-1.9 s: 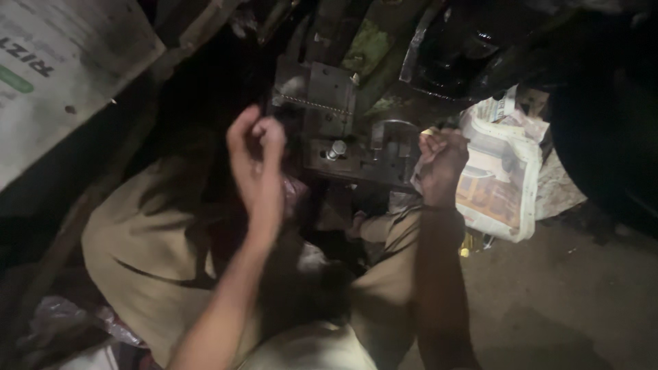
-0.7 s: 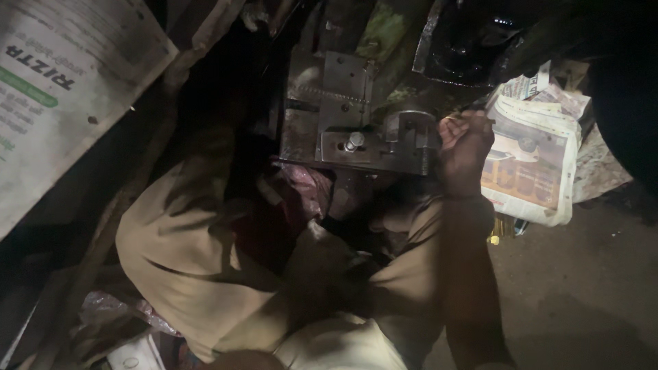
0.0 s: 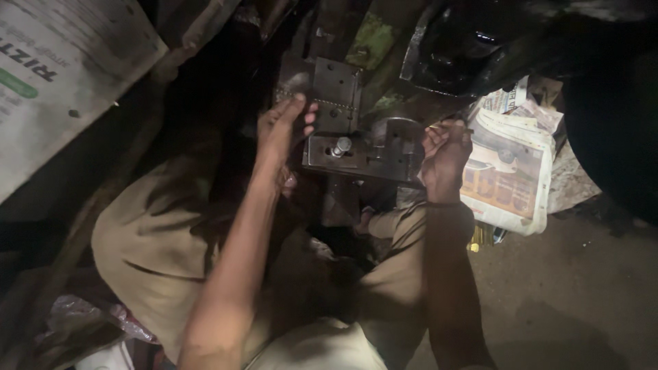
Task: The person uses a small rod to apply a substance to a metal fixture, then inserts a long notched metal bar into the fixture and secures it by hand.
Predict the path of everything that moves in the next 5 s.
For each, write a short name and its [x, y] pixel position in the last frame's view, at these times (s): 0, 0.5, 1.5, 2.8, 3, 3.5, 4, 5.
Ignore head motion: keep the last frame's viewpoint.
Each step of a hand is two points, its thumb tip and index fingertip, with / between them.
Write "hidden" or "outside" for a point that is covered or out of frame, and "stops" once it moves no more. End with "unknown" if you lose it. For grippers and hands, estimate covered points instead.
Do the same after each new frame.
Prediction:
long perforated brass strip: [331, 103] [337, 103] [314, 99] [316, 95] [317, 92] [326, 95] [332, 100] [313, 92]
left hand: [300, 98]/[310, 102] [323, 92]/[332, 106] [327, 99]/[332, 120] [340, 94]/[343, 113] [344, 96]/[340, 111] [353, 101]/[353, 114] [364, 105]/[362, 116] [345, 108]/[325, 97]
right hand: [460, 121]/[449, 125] [459, 121]/[452, 122] [461, 120]/[445, 123] [466, 128]/[455, 126] [465, 134]/[466, 127] [481, 133]/[460, 131] [471, 139]/[454, 135] [469, 138]/[451, 140]

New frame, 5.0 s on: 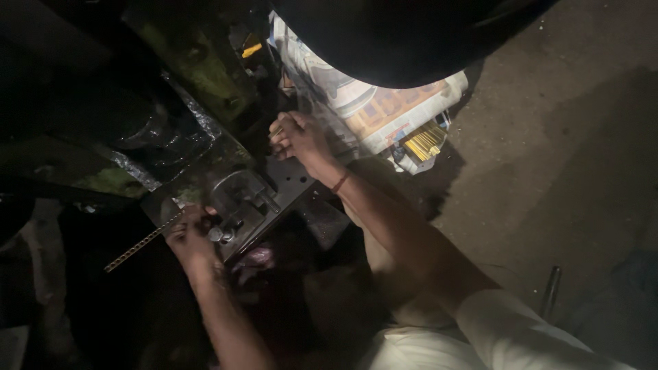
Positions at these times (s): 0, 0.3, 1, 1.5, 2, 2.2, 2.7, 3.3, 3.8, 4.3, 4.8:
long perforated brass strip: [156, 234] [154, 235] [149, 235] [143, 238] [141, 242] [141, 244] [137, 246] [137, 246] [137, 252] [134, 256] [132, 255]
left hand: [196, 206]/[185, 212] [192, 203]/[181, 217] [179, 203]/[192, 204] [190, 204]/[175, 210] [182, 203]/[193, 208] [180, 203]/[196, 212] [180, 206]/[191, 208] [184, 204]/[195, 207] [174, 210]/[190, 208] [170, 215]/[193, 219] [180, 209]/[198, 211]
right hand: [279, 115]/[275, 130] [278, 117]/[271, 131] [272, 117]/[273, 131] [267, 118]/[271, 134] [264, 123]/[270, 137] [264, 125]/[271, 136] [260, 126]/[269, 139] [257, 126]/[265, 138] [250, 132]/[257, 137] [255, 137]/[257, 140] [250, 137]/[255, 145]

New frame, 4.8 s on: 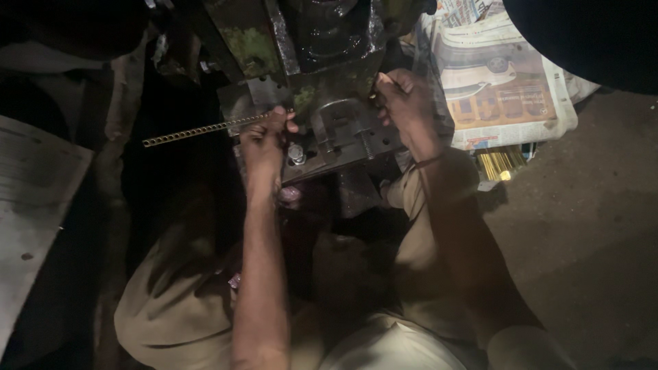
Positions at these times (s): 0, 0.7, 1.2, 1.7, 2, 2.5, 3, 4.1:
long perforated brass strip: [214, 127] [214, 128] [211, 127] [208, 119] [209, 123] [203, 126] [200, 127] [191, 131]
left hand: [281, 110]/[292, 121] [275, 108]/[288, 120] [276, 106]/[282, 111] [285, 106]/[293, 117] [284, 104]/[290, 113] [281, 107]/[288, 116] [284, 112]/[281, 119] [275, 122]/[278, 121]
right hand: [379, 79]/[378, 89] [378, 80]/[377, 83] [381, 80]/[378, 86] [382, 85]/[381, 90] [385, 88]/[380, 94] [375, 89]/[375, 95] [372, 95]/[373, 101] [368, 92]/[372, 93]

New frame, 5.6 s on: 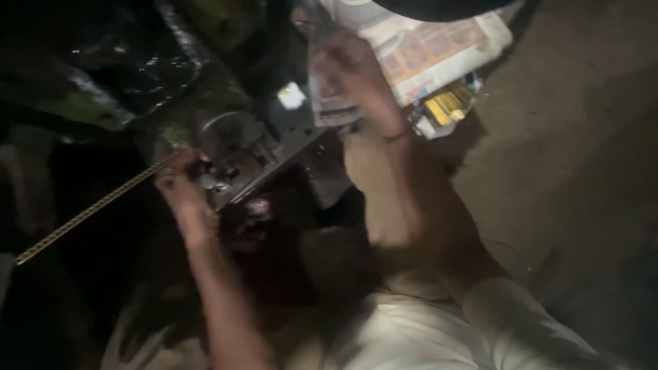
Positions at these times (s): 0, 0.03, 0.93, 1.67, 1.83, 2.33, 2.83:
long perforated brass strip: [100, 205] [100, 202] [144, 168] [140, 174] [136, 171] [132, 176] [127, 180]
left hand: [185, 152]/[182, 143] [184, 151]/[186, 145] [173, 148]/[161, 154] [168, 150]/[178, 150] [165, 150]/[178, 148] stops
right hand: [328, 60]/[326, 56] [358, 51]/[356, 48] [433, 126]/[439, 120] [445, 120]/[448, 114] [443, 113]/[442, 113] [444, 109]/[445, 110] [439, 114]/[440, 117]

